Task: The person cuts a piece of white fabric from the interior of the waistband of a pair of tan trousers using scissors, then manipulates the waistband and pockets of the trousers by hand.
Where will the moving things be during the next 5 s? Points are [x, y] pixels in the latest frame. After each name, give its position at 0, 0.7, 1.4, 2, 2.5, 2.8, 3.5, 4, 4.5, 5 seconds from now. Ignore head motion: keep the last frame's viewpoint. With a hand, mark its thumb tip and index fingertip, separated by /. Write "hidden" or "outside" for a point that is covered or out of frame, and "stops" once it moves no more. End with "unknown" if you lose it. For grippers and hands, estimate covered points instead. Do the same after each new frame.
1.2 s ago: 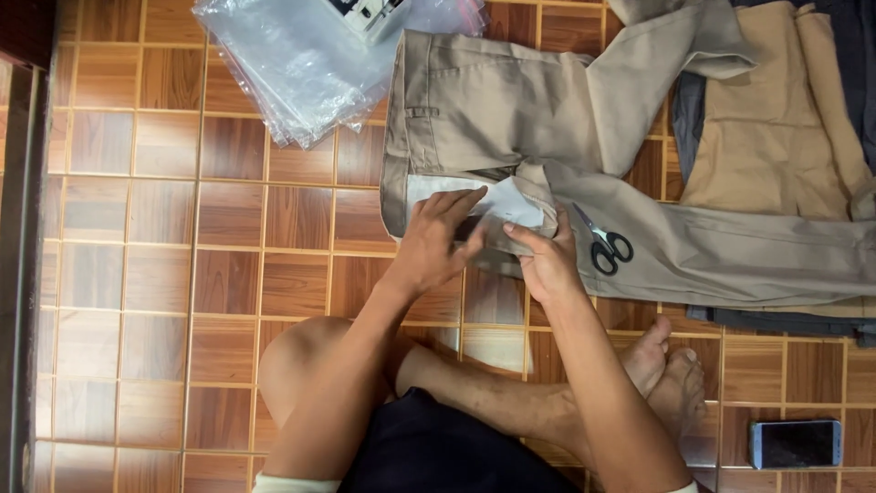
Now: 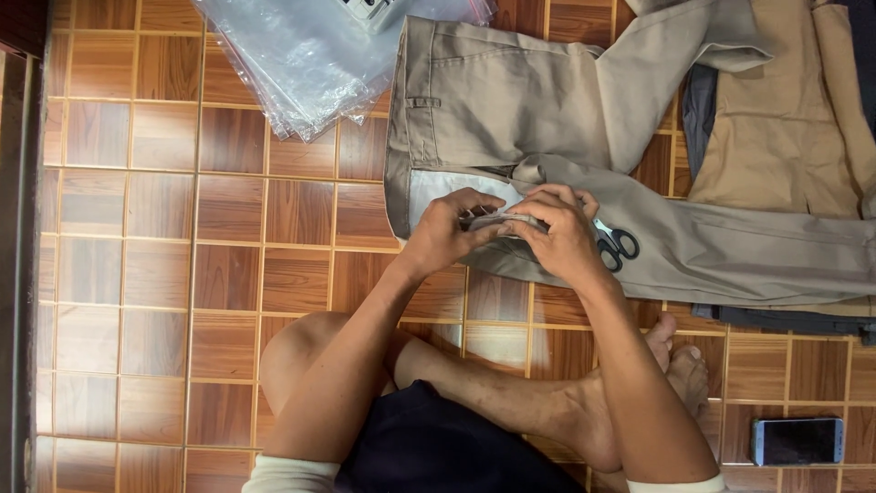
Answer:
black-handled scissors: [609, 238] [609, 238] [609, 238] [609, 238] [609, 238] [609, 238] [609, 238] [602, 231] [607, 240] [568, 242]
left hand: [505, 232]/[504, 205] [493, 199]/[499, 206] [502, 224]/[498, 215] [501, 222]/[502, 208] [491, 199]/[494, 193] [500, 217]/[502, 210] [486, 216]/[490, 208] [482, 227]/[486, 222] [491, 238]/[498, 223] [495, 236]/[496, 221]
right hand: [507, 221]/[511, 218] [503, 224]/[510, 219] [498, 229]/[506, 219] [497, 227]/[524, 197] [500, 228]/[514, 213] [497, 229]/[511, 213] [497, 232]/[514, 218] [580, 242]/[605, 233] [615, 262]/[629, 249] [581, 281]/[596, 237]

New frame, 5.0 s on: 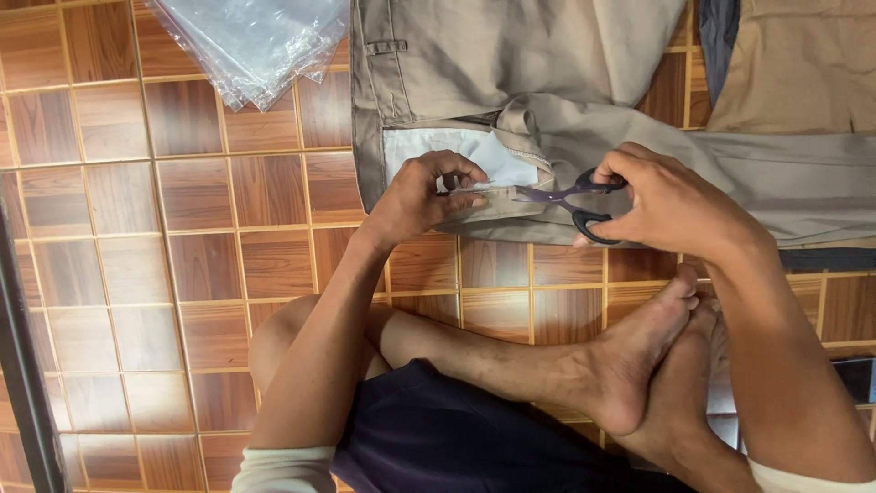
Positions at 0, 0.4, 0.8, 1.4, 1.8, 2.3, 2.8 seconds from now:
black-handled scissors: [568, 200] [544, 188] [528, 189] [544, 179] [538, 192] [531, 193] [527, 191]
left hand: [483, 202]/[482, 184] [476, 201]/[475, 182] [476, 203]/[475, 185] [461, 212]/[465, 178] [458, 207]/[464, 187] stops
right hand: [584, 244]/[601, 190] [557, 230]/[569, 185] [548, 230]/[559, 189] [551, 228]/[567, 190] [547, 237]/[564, 200] [537, 234]/[555, 203] [543, 225]/[554, 203]

